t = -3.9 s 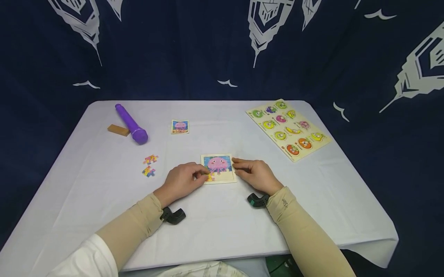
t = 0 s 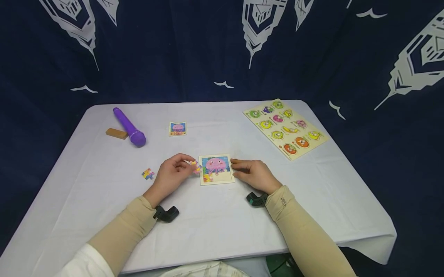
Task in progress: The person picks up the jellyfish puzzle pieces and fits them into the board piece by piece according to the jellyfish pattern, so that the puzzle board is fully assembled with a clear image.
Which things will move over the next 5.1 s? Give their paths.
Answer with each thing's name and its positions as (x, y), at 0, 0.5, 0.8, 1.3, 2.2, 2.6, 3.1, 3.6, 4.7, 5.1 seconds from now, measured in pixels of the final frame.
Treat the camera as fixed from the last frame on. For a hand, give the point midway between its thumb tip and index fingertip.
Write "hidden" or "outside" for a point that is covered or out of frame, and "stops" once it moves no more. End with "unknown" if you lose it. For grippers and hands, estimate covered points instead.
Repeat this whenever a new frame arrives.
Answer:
orange and pink jigsaw piece: (196, 167) (209, 171) (215, 174) stops
left hand: (200, 165) (212, 169) (218, 168) (220, 174) (219, 174) (218, 174) (216, 173) (183, 162) (151, 174) (153, 174)

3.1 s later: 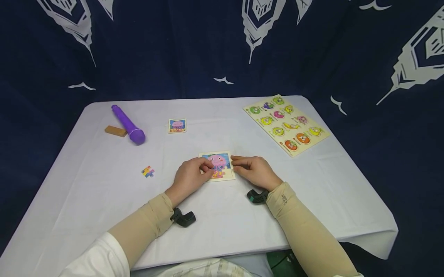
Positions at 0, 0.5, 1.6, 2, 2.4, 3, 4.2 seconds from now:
yellow, blue and pink jigsaw piece: (148, 172) hidden (148, 170) (148, 171) (154, 170) (157, 171) (175, 164)
left hand: (217, 170) (184, 159) (151, 171) (153, 171) (158, 170) (163, 170) (175, 168)

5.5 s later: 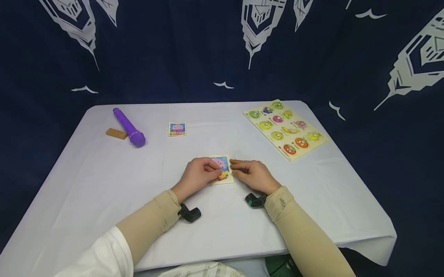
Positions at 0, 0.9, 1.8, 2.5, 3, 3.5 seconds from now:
left hand: (225, 172) (227, 174) (229, 177) (227, 176) (228, 176) (229, 180)

